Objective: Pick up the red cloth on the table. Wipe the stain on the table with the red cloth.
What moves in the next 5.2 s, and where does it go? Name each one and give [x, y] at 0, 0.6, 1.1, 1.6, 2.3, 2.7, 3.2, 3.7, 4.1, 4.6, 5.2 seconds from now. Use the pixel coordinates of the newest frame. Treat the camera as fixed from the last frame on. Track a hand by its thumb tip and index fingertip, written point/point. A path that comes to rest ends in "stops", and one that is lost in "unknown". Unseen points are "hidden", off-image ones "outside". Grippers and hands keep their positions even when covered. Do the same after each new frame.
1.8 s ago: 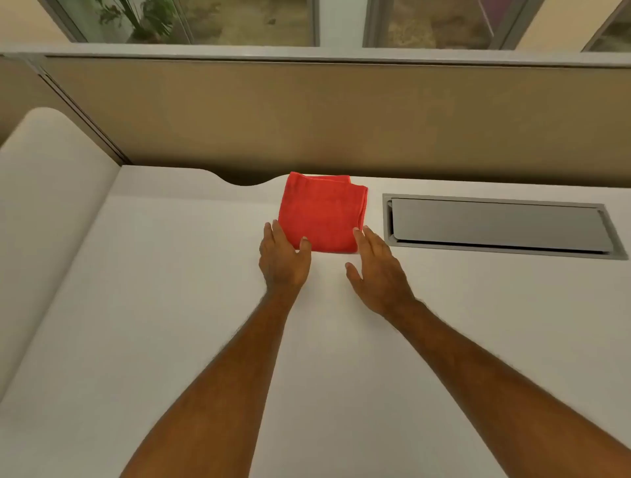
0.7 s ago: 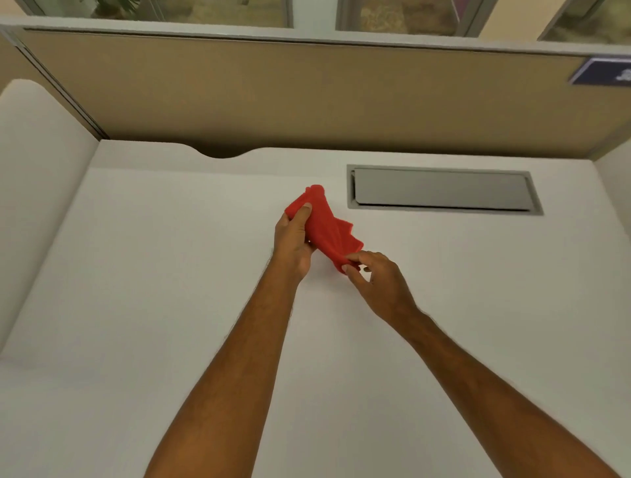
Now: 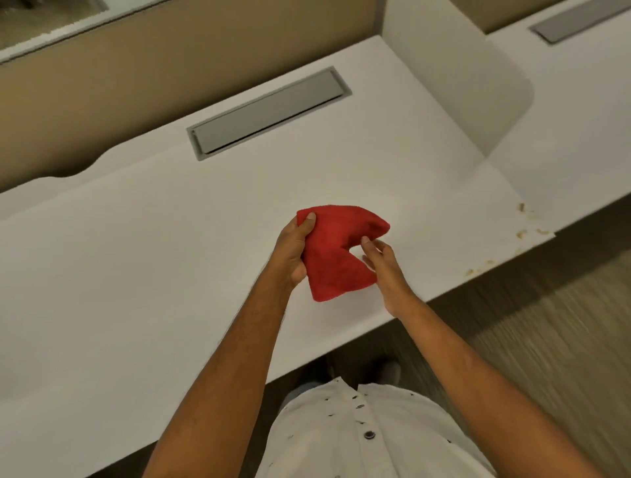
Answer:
red cloth: [335, 250] [403, 303] [404, 284] [414, 281] [411, 292] [440, 269] [422, 282] [451, 270] [423, 290] [441, 286] [465, 269]
left hand: [315, 215]/[319, 215] [377, 266]/[381, 265] [371, 263]/[368, 262] [370, 261]/[362, 237] [369, 257]/[364, 229] [368, 257]/[362, 231] [369, 257]/[363, 231] [369, 258]/[362, 232] [372, 258]/[363, 232] [406, 256]/[396, 225] [435, 251]/[432, 221]
right hand: [363, 238]/[366, 241] [425, 281]/[420, 278] [434, 263]/[451, 251] [377, 276]/[402, 257] [381, 293]/[406, 273] [413, 258]/[433, 260] [396, 273]/[422, 258] [427, 262]/[451, 251] [406, 279]/[428, 267] [433, 282]/[463, 285] [480, 265]/[496, 278]

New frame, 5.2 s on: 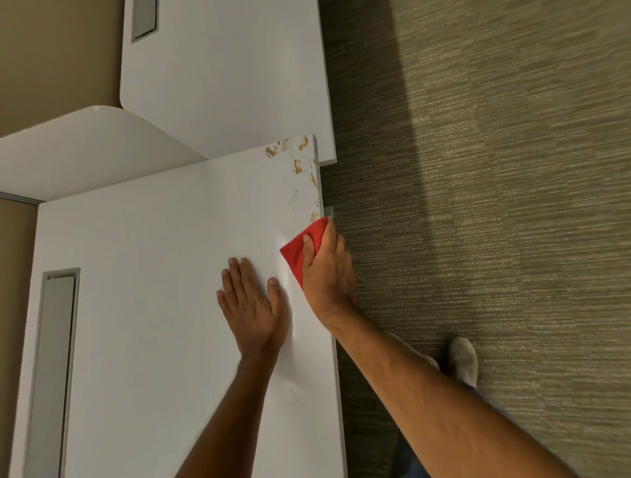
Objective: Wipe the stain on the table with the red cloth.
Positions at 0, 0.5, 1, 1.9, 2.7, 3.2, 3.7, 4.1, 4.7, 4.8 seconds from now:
red cloth: [308, 250] [318, 244] [310, 262] [312, 216] [314, 246] [303, 203] [301, 207] [299, 245] [297, 211] [297, 196]
right hand: [306, 235]/[333, 216] [298, 230]/[333, 203] [302, 255]/[333, 230] [300, 203]/[325, 175] [291, 253]/[305, 221] [286, 215]/[301, 185] [278, 222]/[285, 190] [276, 266]/[269, 234] [286, 217]/[294, 183] [289, 203]/[306, 169]

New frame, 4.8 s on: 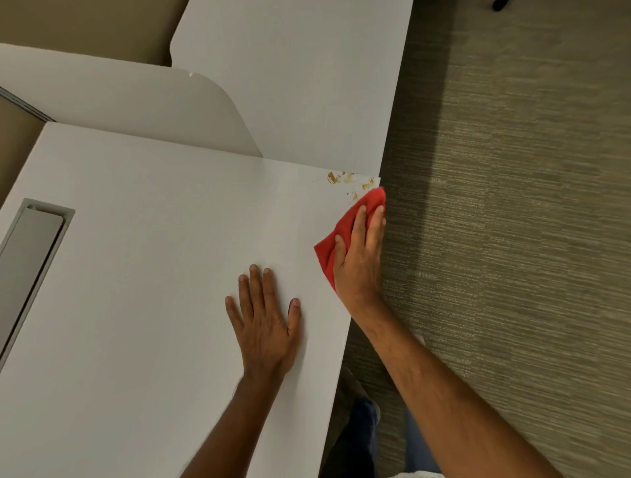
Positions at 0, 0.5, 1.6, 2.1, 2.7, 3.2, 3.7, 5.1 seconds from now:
red cloth: [348, 233] [348, 189] [334, 176] [343, 197] [325, 174] [361, 185] [353, 183] [285, 259]
left hand: [291, 301]/[261, 272] [308, 244]/[276, 223] [304, 246]/[274, 226] [306, 242]/[274, 227] [304, 246]/[275, 226] [305, 243]/[274, 227] [306, 245]/[274, 227] [230, 337]/[195, 328]
right hand: [338, 237]/[365, 211] [350, 174]/[365, 156] [294, 188]/[296, 149] [313, 226]/[298, 185] [292, 156]/[310, 170] [355, 158]/[357, 178] [319, 176]/[327, 165] [246, 304]/[232, 268]

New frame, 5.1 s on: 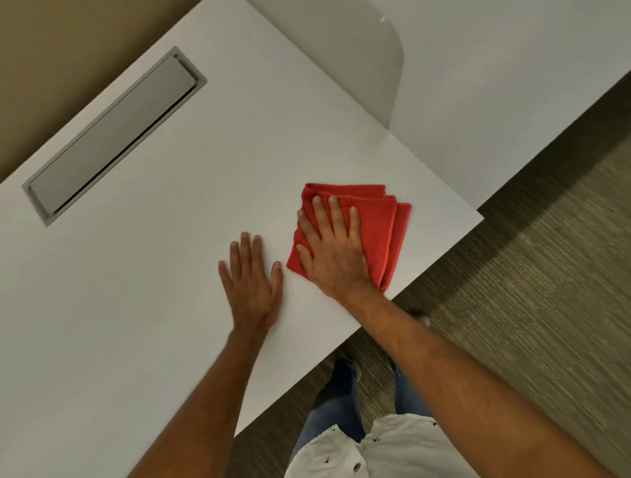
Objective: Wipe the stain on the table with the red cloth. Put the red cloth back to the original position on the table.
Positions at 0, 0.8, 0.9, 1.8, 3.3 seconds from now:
red cloth: [350, 235] [338, 290] [340, 291] [327, 294] outside
left hand: [270, 266]/[248, 241] [278, 294]/[261, 269] [295, 298]/[282, 276] [290, 284]/[292, 287] outside
right hand: [297, 249]/[303, 213] [302, 306]/[302, 265] [320, 293]/[334, 251] [348, 274]/[347, 250] outside

